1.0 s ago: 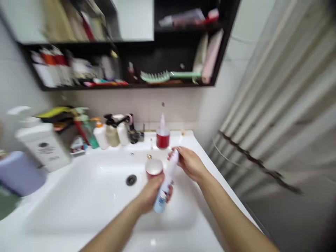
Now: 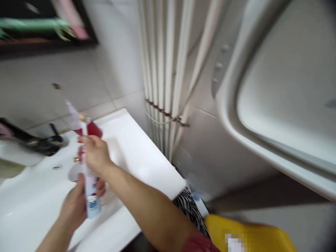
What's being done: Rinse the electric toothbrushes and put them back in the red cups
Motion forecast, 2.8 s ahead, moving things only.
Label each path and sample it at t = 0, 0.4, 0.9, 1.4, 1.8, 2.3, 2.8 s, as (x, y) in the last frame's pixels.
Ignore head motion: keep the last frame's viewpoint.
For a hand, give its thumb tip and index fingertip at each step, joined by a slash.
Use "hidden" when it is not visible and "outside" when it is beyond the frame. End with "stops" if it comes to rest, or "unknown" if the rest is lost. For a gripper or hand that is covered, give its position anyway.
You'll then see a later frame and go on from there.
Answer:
Hello Kitty electric toothbrush: (90, 183) (79, 188) (66, 190) (51, 187) (34, 191) (24, 203) (25, 194)
white toothbrush head with yellow bristles: (83, 124) (71, 129) (59, 129) (11, 132) outside outside hidden
left hand: (86, 172)/(97, 183) (74, 173)/(91, 177) (51, 176)/(85, 175) (28, 178)/(56, 172) outside (6, 184)/(16, 181) unknown
right hand: (85, 138)/(77, 142) (72, 140)/(69, 143) (56, 144)/(58, 146) (39, 173)/(55, 158) (43, 198)/(44, 186) (31, 209)/(37, 206) (30, 210)/(29, 197)

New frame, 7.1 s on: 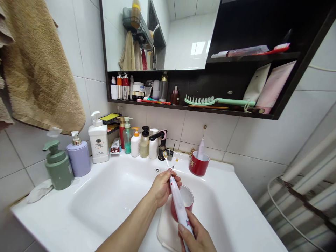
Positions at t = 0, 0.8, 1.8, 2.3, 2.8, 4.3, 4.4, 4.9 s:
Hello Kitty electric toothbrush: (180, 208) (181, 208) (181, 209) (183, 212) (182, 215) (183, 212) (183, 213) (192, 216)
white toothbrush head with yellow bristles: (166, 159) (168, 160) (170, 160) (170, 160) (171, 160) (170, 161) (170, 161) (187, 158)
left hand: (172, 168)/(174, 174) (173, 170)/(177, 177) (173, 169)/(177, 176) (173, 168)/(177, 176) (174, 169)/(179, 177) (176, 172)/(179, 178) (176, 171)/(179, 178) (187, 184)/(196, 190)
right hand: (179, 220)/(176, 208) (180, 219)/(180, 206) (180, 218)/(175, 209) (182, 218)/(176, 220) (180, 217)/(176, 219) (181, 216)/(177, 208) (181, 216)/(175, 211) (196, 205)/(188, 210)

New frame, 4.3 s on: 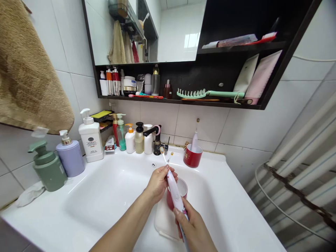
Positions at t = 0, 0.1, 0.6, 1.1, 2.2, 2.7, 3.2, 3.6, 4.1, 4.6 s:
Hello Kitty electric toothbrush: (177, 202) (176, 203) (185, 205) (194, 222) (191, 205) (188, 169) (195, 179) (225, 157) (217, 149) (220, 149)
plain pink and blue electric toothbrush: (195, 142) (195, 142) (195, 142) (195, 142) (195, 142) (195, 142) (195, 142) (195, 142) (195, 142) (191, 167)
red cup with gold ornament: (178, 194) (178, 194) (178, 194) (178, 194) (178, 194) (178, 197) (194, 202) (223, 178) (214, 166) (217, 166)
red cup with gold ornament: (193, 156) (193, 156) (193, 156) (193, 156) (193, 156) (193, 156) (193, 156) (193, 156) (192, 168) (191, 184)
white toothbrush head with yellow bristles: (163, 155) (164, 155) (180, 151) (224, 173) (204, 154) (208, 137) (201, 147) (230, 132) (221, 129) (224, 130)
white toothbrush head: (197, 124) (197, 124) (197, 124) (197, 124) (197, 124) (197, 124) (197, 124) (197, 124) (197, 124) (196, 143)
left hand: (170, 165)/(173, 171) (169, 164)/(172, 171) (180, 175)/(189, 180) (200, 197)/(211, 213) (203, 203)/(202, 202) (171, 201)/(176, 197) (188, 203)/(191, 201) (221, 177)/(222, 174) (205, 158)/(206, 152) (187, 188)/(192, 187)
right hand: (174, 206)/(172, 198) (175, 206)/(169, 201) (188, 194)/(182, 200) (218, 183)/(209, 183) (198, 190)/(193, 178) (192, 165)/(195, 155) (196, 175)/(193, 166) (223, 155)/(219, 152) (218, 147)/(216, 146) (197, 169)/(197, 161)

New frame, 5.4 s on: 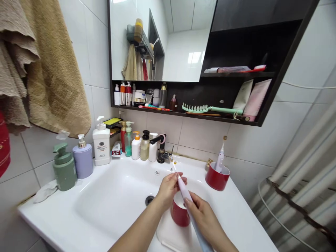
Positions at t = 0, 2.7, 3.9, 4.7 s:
plain pink and blue electric toothbrush: (190, 206) (185, 202) (183, 212) (185, 211)
white toothbrush head: (173, 164) (181, 166) stops
left hand: (177, 174)/(181, 176) (174, 170)/(172, 170) (176, 175)/(174, 179) (178, 176)/(181, 183)
right hand: (187, 196)/(180, 188) (184, 207)/(181, 192) (181, 211)/(175, 202) (182, 210)/(179, 200)

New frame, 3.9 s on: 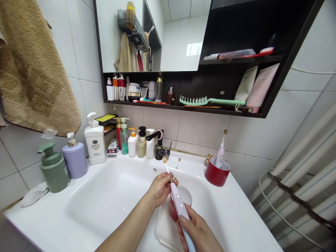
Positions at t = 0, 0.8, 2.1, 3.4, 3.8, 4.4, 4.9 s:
plain pink and blue electric toothbrush: (181, 213) (183, 213) (185, 215) (197, 148) stops
red cup with gold ornament: (181, 203) (181, 203) (181, 203) (196, 169) (196, 167) stops
white toothbrush head with yellow bristles: (166, 165) (169, 165) (171, 166) (199, 132) stops
left hand: (174, 174)/(172, 177) (176, 175)/(179, 182) (176, 173)/(180, 182) (198, 169)/(196, 166) (196, 166)/(197, 160) (218, 168)/(190, 138) (182, 141)/(201, 173)
right hand: (179, 213)/(173, 202) (180, 212)/(177, 200) (180, 210)/(174, 210) (194, 151)/(194, 150) unknown

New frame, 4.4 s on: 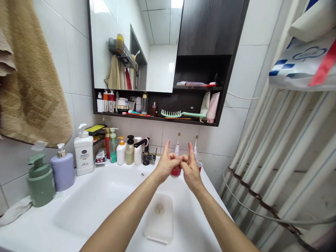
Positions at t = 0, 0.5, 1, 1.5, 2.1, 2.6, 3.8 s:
Hello Kitty electric toothbrush: (195, 152) (195, 152) (195, 152) (186, 177) (156, 176) (153, 178) (151, 186)
red cup with gold ornament: (198, 167) (198, 167) (191, 170) (185, 193) (163, 199) (156, 188) (156, 188)
white toothbrush head with yellow bristles: (196, 140) (196, 140) (196, 140) (187, 152) (142, 149) (136, 156) (138, 161)
left hand: (183, 160)/(168, 142) (161, 144)/(173, 164) (162, 180)/(165, 194) (171, 182)/(170, 180) (152, 162)/(151, 160) (145, 163)/(146, 163) (142, 165)/(143, 167)
right hand: (180, 160)/(191, 144) (194, 153)/(188, 171) (191, 165)/(193, 165) (187, 193)/(189, 195) (167, 203)/(165, 196) (165, 192)/(158, 184) (154, 199)/(154, 200)

